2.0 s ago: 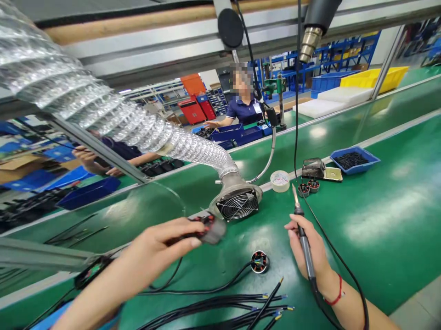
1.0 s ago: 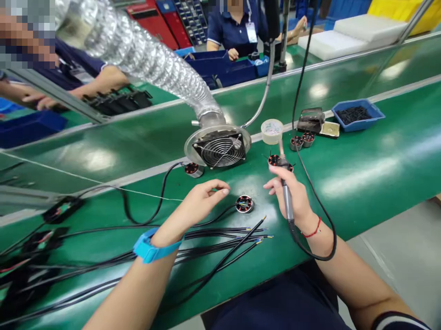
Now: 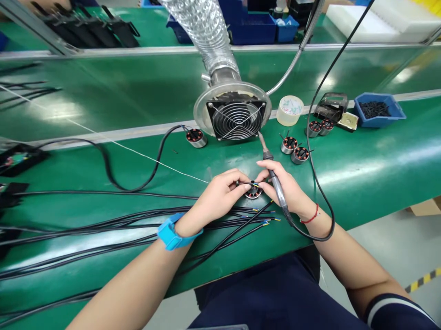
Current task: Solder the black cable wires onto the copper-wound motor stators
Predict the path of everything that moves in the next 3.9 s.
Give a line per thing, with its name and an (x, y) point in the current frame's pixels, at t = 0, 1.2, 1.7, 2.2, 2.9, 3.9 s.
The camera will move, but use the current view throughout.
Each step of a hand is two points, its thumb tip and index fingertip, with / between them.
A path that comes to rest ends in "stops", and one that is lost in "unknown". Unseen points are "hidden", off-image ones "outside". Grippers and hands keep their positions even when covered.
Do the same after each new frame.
soldering iron: (274, 179) (276, 181) (275, 182) (293, 188) (311, 216) (312, 215)
black cable with colored wire ends: (138, 194) (139, 202) (157, 200) (184, 189) (209, 187) (216, 191)
right hand: (261, 184)/(255, 166) (259, 183)/(258, 169) (258, 183)/(259, 166) (277, 182)/(274, 164) (285, 207)/(284, 204) (284, 204)/(284, 197)

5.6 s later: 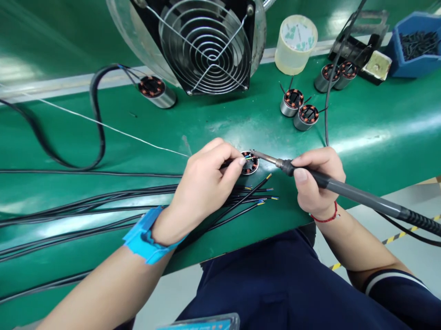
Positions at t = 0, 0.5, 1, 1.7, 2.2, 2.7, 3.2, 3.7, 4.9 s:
soldering iron: (334, 185) (333, 185) (333, 186) (296, 167) (274, 172) (280, 171) (268, 169) (326, 210) (322, 211)
black cable with colored wire ends: (112, 173) (119, 173) (122, 174) (122, 175) (121, 178) (123, 176) (122, 179) (119, 179) (131, 178)
right hand: (295, 171)/(291, 165) (298, 171)/(292, 168) (295, 172)/(290, 169) (268, 157)/(269, 124) (258, 174)/(252, 144) (259, 163)/(255, 139) (250, 166)/(248, 138) (294, 195)/(288, 181) (288, 195)/(280, 188)

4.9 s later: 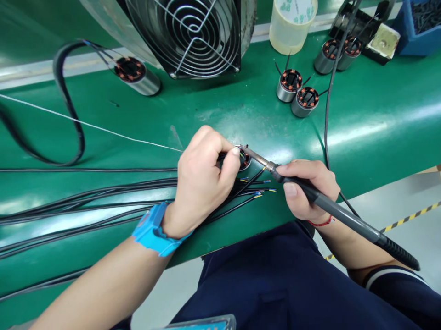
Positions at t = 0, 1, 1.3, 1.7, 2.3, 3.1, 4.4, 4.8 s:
soldering iron: (324, 202) (328, 202) (315, 181) (277, 151) (278, 149) (266, 163) (275, 152) (267, 157)
copper-wound motor stator: (242, 159) (242, 159) (242, 159) (242, 159) (242, 159) (238, 185) (248, 169) (246, 170)
black cable with colored wire ends: (103, 170) (107, 169) (104, 169) (95, 171) (91, 171) (72, 169) (70, 167) (85, 168)
left hand: (234, 148)/(231, 165) (234, 146)/(233, 164) (234, 145)/(232, 164) (235, 147)/(231, 162) (231, 147)/(232, 157) (223, 170)/(241, 177) (232, 157)/(237, 161) (232, 160)/(238, 164)
right hand: (285, 185)/(276, 178) (290, 184)/(280, 177) (287, 171)/(288, 143) (262, 150)/(243, 120) (248, 149)/(243, 122) (241, 179)/(220, 151) (245, 159)/(235, 132) (243, 159)/(228, 139)

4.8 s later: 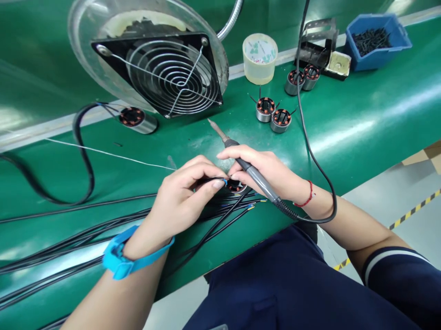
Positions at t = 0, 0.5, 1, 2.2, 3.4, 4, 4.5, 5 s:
copper-wound motor stator: (236, 185) (234, 183) (235, 185) (226, 172) (226, 174) (226, 170) (225, 174) (224, 177)
black cable with colored wire ends: (99, 204) (96, 202) (93, 205) (75, 213) (80, 210) (77, 213) (71, 214) (72, 214)
left hand: (221, 179)/(226, 181) (215, 174)/(217, 181) (219, 175)/(219, 184) (211, 170)/(217, 176) (212, 171)/(219, 178) (210, 166)/(217, 170) (212, 170)/(219, 175) (212, 170)/(220, 174)
right hand: (230, 176)/(216, 162) (236, 177)/(217, 158) (226, 177)/(218, 153) (230, 169)/(219, 148) (229, 173)/(217, 149) (232, 174)/(216, 161) (228, 169)/(217, 155) (223, 172)/(213, 152)

